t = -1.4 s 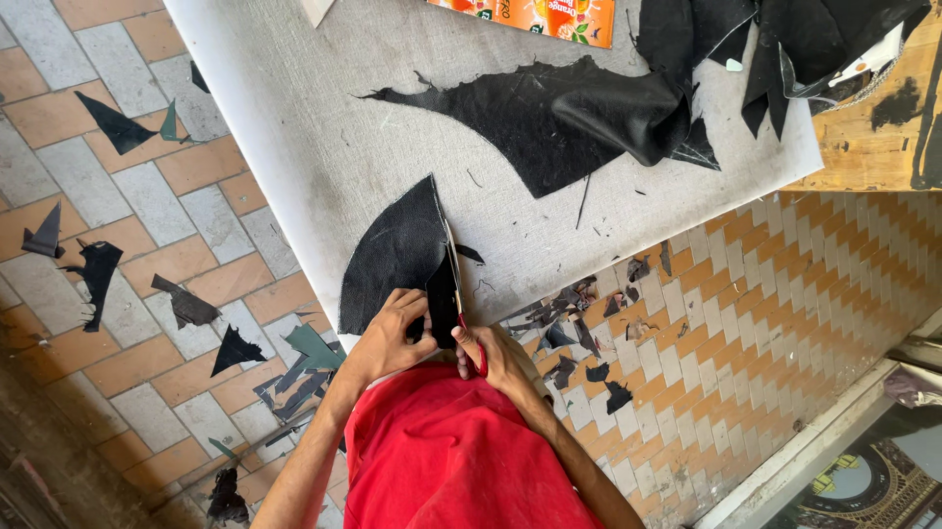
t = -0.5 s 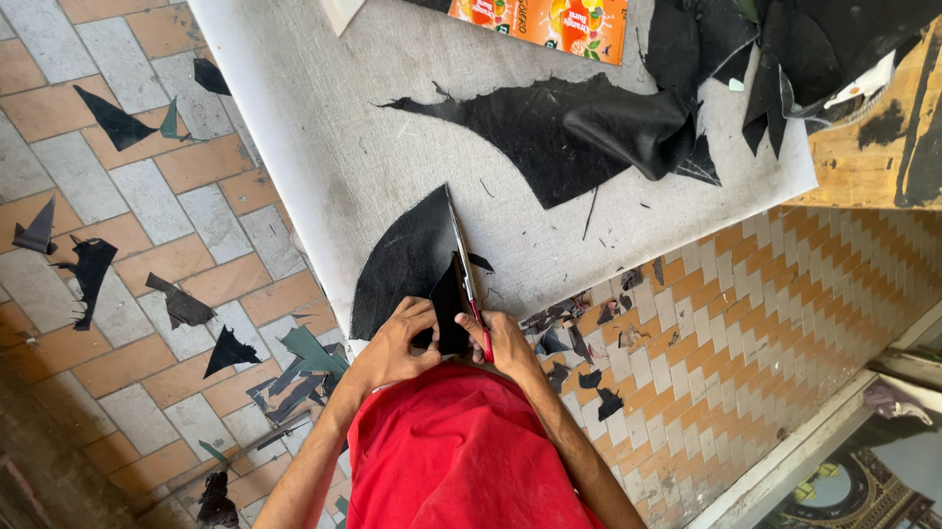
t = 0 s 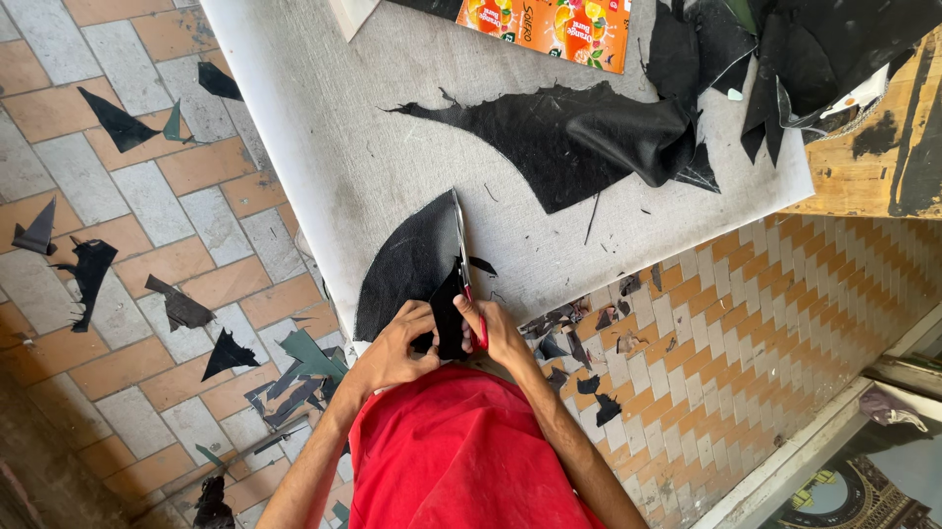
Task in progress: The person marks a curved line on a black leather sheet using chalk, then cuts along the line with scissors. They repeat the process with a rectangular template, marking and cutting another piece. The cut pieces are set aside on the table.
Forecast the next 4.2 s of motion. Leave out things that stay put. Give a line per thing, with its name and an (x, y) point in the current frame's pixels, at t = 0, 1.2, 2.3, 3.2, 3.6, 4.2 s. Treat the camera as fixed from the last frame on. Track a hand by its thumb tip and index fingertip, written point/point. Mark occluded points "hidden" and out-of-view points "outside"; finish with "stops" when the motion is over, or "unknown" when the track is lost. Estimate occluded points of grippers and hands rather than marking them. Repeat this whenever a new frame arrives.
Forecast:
red-handled scissors: (465, 279) (517, 192) stops
fan-shaped black leather piece: (412, 267) (435, 292) (438, 237) stops
left hand: (434, 357)/(440, 341) (420, 261)/(401, 266) (422, 323)/(421, 303) (423, 336)/(416, 333) (420, 333)/(411, 333) (435, 333)/(428, 296)
right hand: (461, 296)/(468, 331) (450, 278)/(449, 253) (464, 284)/(459, 280) (448, 298)/(447, 289) (439, 293)/(442, 283) (451, 300)/(450, 283)

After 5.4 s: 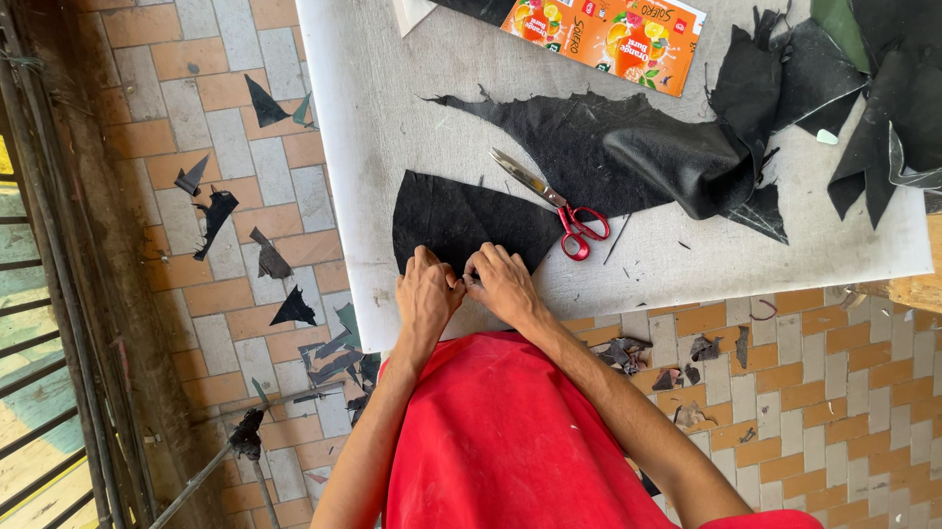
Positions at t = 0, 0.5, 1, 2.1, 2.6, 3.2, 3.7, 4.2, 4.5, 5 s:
right hand: (469, 285)/(473, 272) (467, 279)/(473, 271) (466, 276)/(472, 267) (475, 276)/(471, 266) (467, 282)/(469, 274) (464, 270)/(470, 243) (464, 274)/(472, 246) (464, 272)/(478, 255) stops

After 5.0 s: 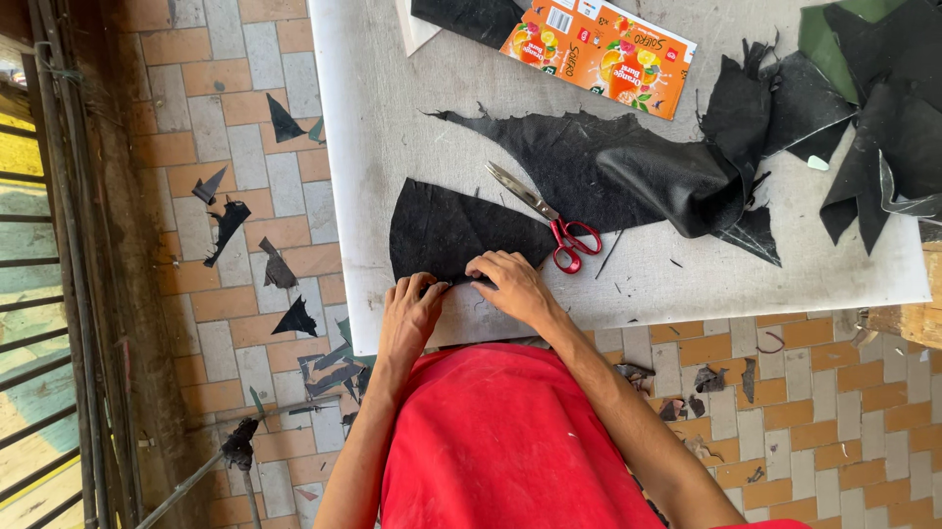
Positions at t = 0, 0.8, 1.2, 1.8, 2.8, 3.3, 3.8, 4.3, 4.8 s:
fan-shaped black leather piece: (459, 231) (461, 236) (462, 242) (463, 243) (460, 241) (467, 230) (489, 273) (494, 281) (488, 226)
left hand: (439, 299)/(444, 282) (450, 331)/(443, 289) (446, 293)/(447, 295) (457, 285)/(450, 288) (442, 301)/(454, 290) (450, 279)/(458, 269) (483, 240)/(488, 233) (486, 251)/(490, 251) (490, 297)/(516, 279)
right hand: (473, 286)/(472, 272) (468, 283)/(470, 274) (470, 288)/(474, 281) (477, 289)/(483, 283) (475, 295)/(478, 292) (479, 279)/(481, 279) (512, 266)/(512, 253) (514, 280)/(514, 270) (536, 307)/(544, 284)

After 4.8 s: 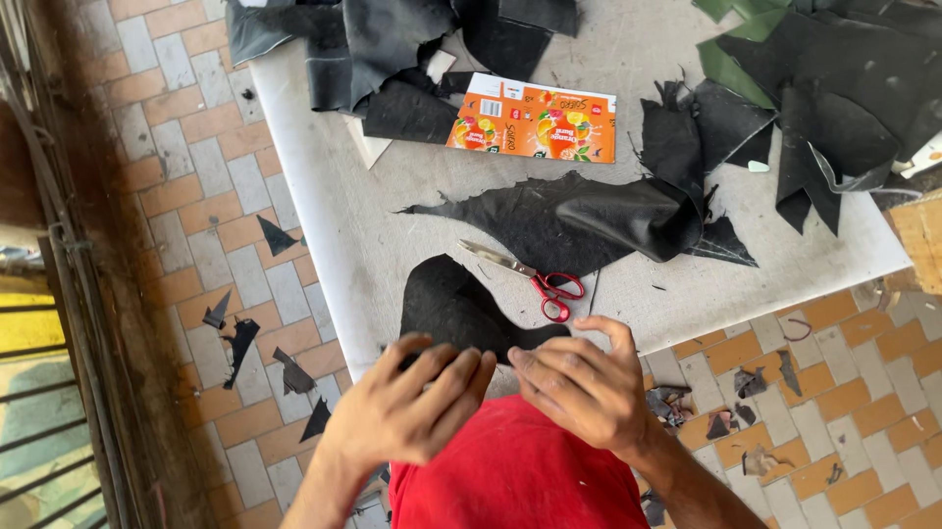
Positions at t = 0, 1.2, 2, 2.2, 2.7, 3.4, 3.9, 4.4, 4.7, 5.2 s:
red-handled scissors: (524, 272) (524, 272) (524, 272) (524, 272) (524, 272) (515, 276) (512, 277) (485, 301) (505, 315) (505, 315)
fan-shaped black leather piece: (459, 312) (493, 353) (559, 308) (576, 314) (751, 229) (801, 198) (816, 192) stops
long ragged black leather sheet: (567, 220) (567, 220) (567, 220) (567, 220) (567, 220) (567, 220) (565, 225) (574, 225) (583, 220) (569, 199)
left hand: (469, 381)/(487, 360) (498, 378)/(498, 364) (516, 339)/(519, 301) (539, 305)/(541, 290) (591, 273)/(573, 259) (524, 310)/(500, 274) (528, 312)/(513, 284) (518, 279)/(489, 279) (514, 252)/(490, 255) (428, 197)/(391, 187)
right hand: (520, 373)/(517, 354) (503, 392)/(516, 369) (608, 341)/(601, 334) (646, 299)/(631, 290) (797, 212)/(790, 202) (852, 199)/(886, 184) (651, 206)/(669, 173) (714, 195)/(718, 180) (714, 181)/(730, 154) (704, 129)/(706, 133)

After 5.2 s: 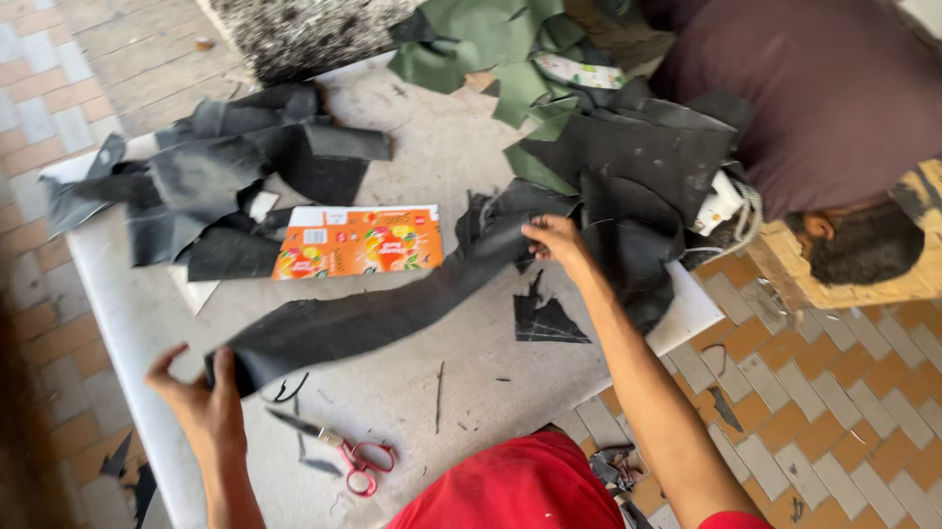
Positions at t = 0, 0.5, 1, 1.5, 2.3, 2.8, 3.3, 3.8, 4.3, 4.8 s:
red-handled scissors: (333, 439) (333, 439) (333, 439) (333, 439) (333, 439) (333, 439) (352, 461) (261, 480) stops
long ragged black leather sheet: (380, 319) (360, 325) (359, 349) (320, 344) (280, 338) stops
orange and white carton template: (361, 242) (361, 242) (361, 242) (355, 247) (393, 354) (396, 353) (391, 352) (380, 365) (364, 391) (417, 374)
left hand: (223, 347)/(180, 345) (224, 404)/(217, 394) (384, 377)/(361, 348) (377, 364)/(338, 346) (301, 392)/(305, 382) (331, 410)/(309, 391) (355, 431)/(273, 446) (291, 465)/(230, 472) (315, 419)/(277, 413) (367, 415)/(358, 388)
right hand: (517, 224)/(523, 226) (532, 272)/(539, 270) (469, 283)/(482, 264) (419, 270)/(419, 196) (476, 352)/(461, 355) (468, 363)/(474, 315) (456, 366)/(459, 311) (449, 375)/(448, 324) (433, 369)/(437, 354) (457, 367)/(448, 360)

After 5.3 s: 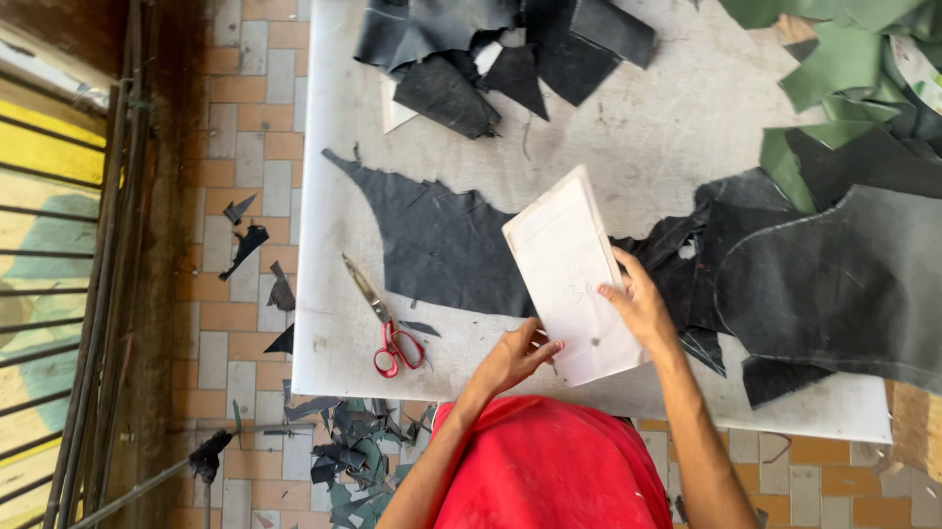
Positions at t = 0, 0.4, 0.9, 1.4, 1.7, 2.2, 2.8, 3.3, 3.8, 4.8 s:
orange and white carton template: (574, 276) (521, 271) (512, 273) (512, 275) (514, 269) (520, 274) (518, 274) (513, 277) stops
left hand: (556, 344)/(546, 337) (435, 288)/(416, 256) (445, 293)/(427, 253) (432, 290)/(429, 254) (428, 288)/(428, 255) (442, 299)/(424, 248) (441, 299)/(423, 251) (439, 303)/(436, 263) (480, 292)/(470, 250) (477, 283)/(469, 242)
right hand: (596, 287)/(608, 249) (539, 256)/(509, 224) (588, 302)/(616, 270) (587, 293)/(601, 274) (591, 290)/(603, 268) (603, 290)/(609, 274) (602, 291)/(606, 275) (601, 294)/(605, 277) (586, 298)/(603, 279) (660, 301)/(715, 278)

